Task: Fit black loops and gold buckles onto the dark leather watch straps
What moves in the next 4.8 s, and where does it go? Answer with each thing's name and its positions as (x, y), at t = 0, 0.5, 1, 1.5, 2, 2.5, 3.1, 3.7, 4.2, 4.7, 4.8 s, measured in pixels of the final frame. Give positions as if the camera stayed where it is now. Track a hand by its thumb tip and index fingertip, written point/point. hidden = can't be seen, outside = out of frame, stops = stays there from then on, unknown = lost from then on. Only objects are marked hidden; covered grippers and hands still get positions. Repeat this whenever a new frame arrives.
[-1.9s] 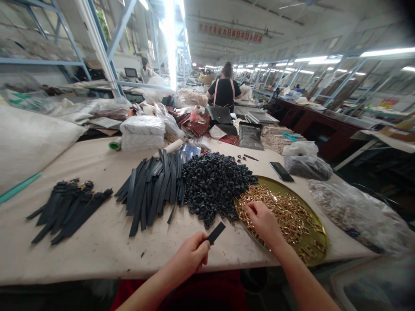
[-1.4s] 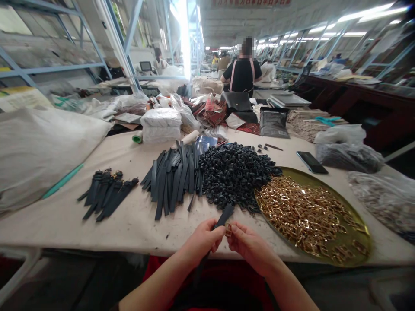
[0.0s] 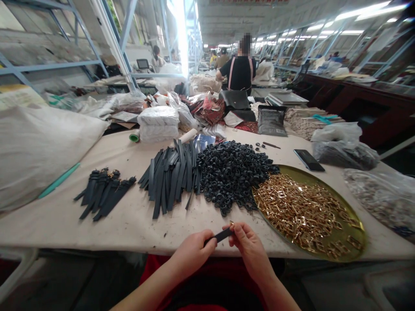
dark leather watch strap: (217, 238) (219, 238) (221, 234) (219, 246) (217, 235) (209, 225) (207, 221) (213, 233) (216, 234) (212, 237) (211, 235)
gold buckle: (231, 226) (223, 238) (220, 236) (222, 243) hidden hidden hidden hidden hidden (215, 237) (214, 235)
black strap loop: hidden hidden hidden hidden hidden (217, 214) (218, 217) (220, 230) (221, 230) (219, 235) (218, 233)
left hand: (215, 240)/(214, 252) (223, 241)/(222, 243) (222, 235)/(220, 242) (227, 250)/(219, 253) (219, 239)/(220, 233) (209, 228)/(208, 234) (209, 222)/(209, 228) (215, 235)/(214, 243) (216, 235)/(217, 245) (215, 240)/(219, 231) (213, 238)/(216, 229)
right hand: (235, 226)/(229, 230) (225, 232)/(226, 229) (226, 234)/(222, 236) (225, 241)/(228, 244) (227, 226)/(223, 234) (221, 219)/(220, 213) (216, 220)/(218, 220) (223, 229)/(223, 227) (225, 229)/(220, 223) (223, 230)/(220, 227) (223, 231)/(219, 228)

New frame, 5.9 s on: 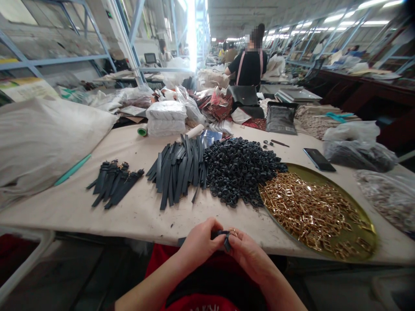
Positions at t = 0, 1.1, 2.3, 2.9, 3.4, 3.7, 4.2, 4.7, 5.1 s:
dark leather watch strap: (216, 235) (220, 237) (222, 232) (205, 211) stops
dark leather watch strap: hidden hidden hidden (231, 212) (211, 236) (211, 235) (219, 221) (227, 230) (233, 228)
gold buckle: (233, 233) hidden hidden (229, 220) stops
black strap loop: (226, 242) (227, 239) (225, 232) hidden hidden hidden hidden hidden hidden
black strap loop: hidden hidden hidden hidden (229, 201) (232, 202) (228, 217) (230, 229) (227, 230)
left hand: (226, 236)/(223, 234) (230, 243)/(233, 240) (224, 237)/(221, 249) (208, 226)/(210, 227) (218, 226)/(219, 219) (217, 230)/(219, 220) (221, 222)/(222, 231) (224, 235)/(227, 246) (226, 232)/(229, 221)
right hand: (229, 237)/(225, 237) (229, 235)/(229, 238) (228, 231)/(221, 228) (242, 207)/(235, 204) (232, 204)/(229, 202) (233, 204)/(233, 204) (232, 217)/(230, 214) (230, 228)/(229, 226) (231, 230)/(231, 227)

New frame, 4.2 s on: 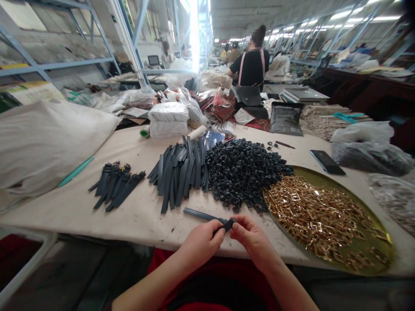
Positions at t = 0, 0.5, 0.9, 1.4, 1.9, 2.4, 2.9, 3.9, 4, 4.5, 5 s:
dark leather watch strap: (222, 228) (229, 238) (236, 236) (234, 235) (232, 233) (241, 225) (230, 219) (229, 237) (227, 238) (231, 241) (230, 244)
gold buckle: hidden hidden hidden hidden hidden (298, 204) (239, 229) (236, 227) (234, 231) (229, 241) (228, 246)
black strap loop: (231, 224) (233, 236) (229, 238) (227, 242) hidden hidden hidden hidden hidden hidden hidden
left hand: (224, 229)/(224, 238) (227, 243)/(230, 254) (228, 240)/(231, 228) (228, 248)/(230, 224) (233, 245)/(237, 235) (247, 235)/(247, 235) (237, 228)/(235, 230) (228, 240)/(224, 254) (230, 241)/(227, 254) (234, 248)/(230, 252) (229, 247)/(226, 254)
right hand: (235, 224)/(233, 220) (233, 236)/(232, 234) (234, 238)/(234, 234) (236, 240)/(232, 235) (286, 214)/(288, 218) (299, 204)/(294, 207) (242, 227)/(237, 230) (241, 227)/(239, 224) (237, 231)/(236, 226) (233, 243)/(230, 239) (231, 246)/(231, 248)

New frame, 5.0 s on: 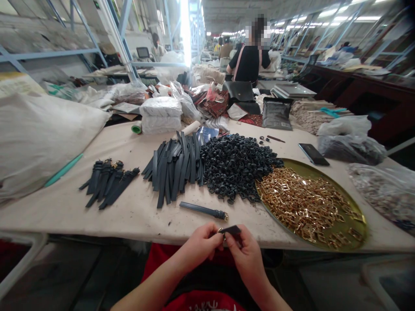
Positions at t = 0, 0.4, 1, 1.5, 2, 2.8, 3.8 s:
dark leather watch strap: (225, 232) (226, 233) (221, 217) (219, 219) (221, 225) (218, 232) (226, 243)
gold buckle: (223, 234) (222, 233) hidden hidden hidden (226, 231) (243, 243)
black strap loop: hidden hidden (240, 195) (231, 214) (227, 223) (228, 236) (229, 245)
left hand: (224, 235)/(221, 241) (228, 238)/(219, 242) (221, 218)/(220, 223) (222, 220)/(221, 226) (224, 230)/(227, 229) (224, 233)/(218, 229) (231, 248)/(230, 242)
right hand: (226, 233)/(226, 235) (226, 234)/(228, 238) (242, 197)/(241, 199) (233, 215)/(232, 218) (229, 224)/(228, 221) (229, 231)/(224, 230) (232, 241)/(231, 243)

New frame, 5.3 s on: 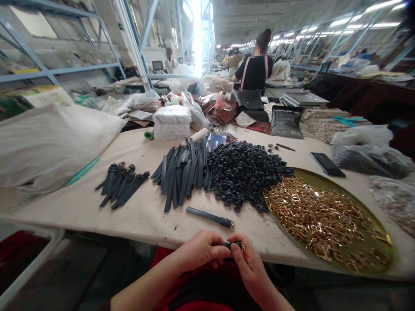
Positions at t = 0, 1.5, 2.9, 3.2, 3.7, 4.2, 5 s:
dark leather watch strap: (227, 245) (207, 219) stops
dark leather watch strap: hidden (199, 192) (212, 250) (227, 228) (228, 235) (237, 236) (235, 224)
gold buckle: (243, 249) (233, 223) stops
black strap loop: hidden hidden (239, 211) (238, 220) (235, 230) (232, 238) hidden
left hand: (230, 253)/(224, 260) (197, 199)/(201, 193) (225, 228)/(231, 230) (227, 229)/(230, 240) (227, 238)/(228, 253) (234, 241)/(236, 251) (233, 228)/(232, 236)
right hand: (233, 246)/(228, 242) (240, 214)/(238, 208) (238, 214)/(239, 213) (240, 220)/(235, 216) (238, 228)/(235, 225) (236, 235)/(233, 233) (272, 210)/(272, 211)

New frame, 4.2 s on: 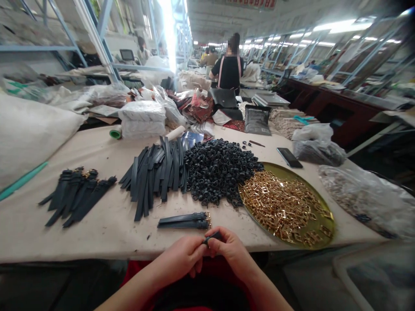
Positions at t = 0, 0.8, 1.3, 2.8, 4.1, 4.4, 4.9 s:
dark leather watch strap: (211, 238) (209, 227) (204, 221) (198, 231) (204, 237) (203, 238) (205, 249)
gold buckle: hidden (246, 202) (211, 234) (201, 244) (200, 239) (197, 242) hidden
left hand: (208, 245)/(211, 254) (207, 231)/(207, 239) (209, 231)/(207, 237) (195, 244)/(199, 247) (204, 245)/(204, 249) (203, 243)/(201, 251) (205, 253)/(197, 258)
right hand: (210, 238)/(208, 235) (245, 206)/(245, 207) (217, 230)/(212, 224) (206, 256)/(199, 238) (204, 239)/(204, 241) (206, 237)/(202, 243) (202, 252)/(206, 255)

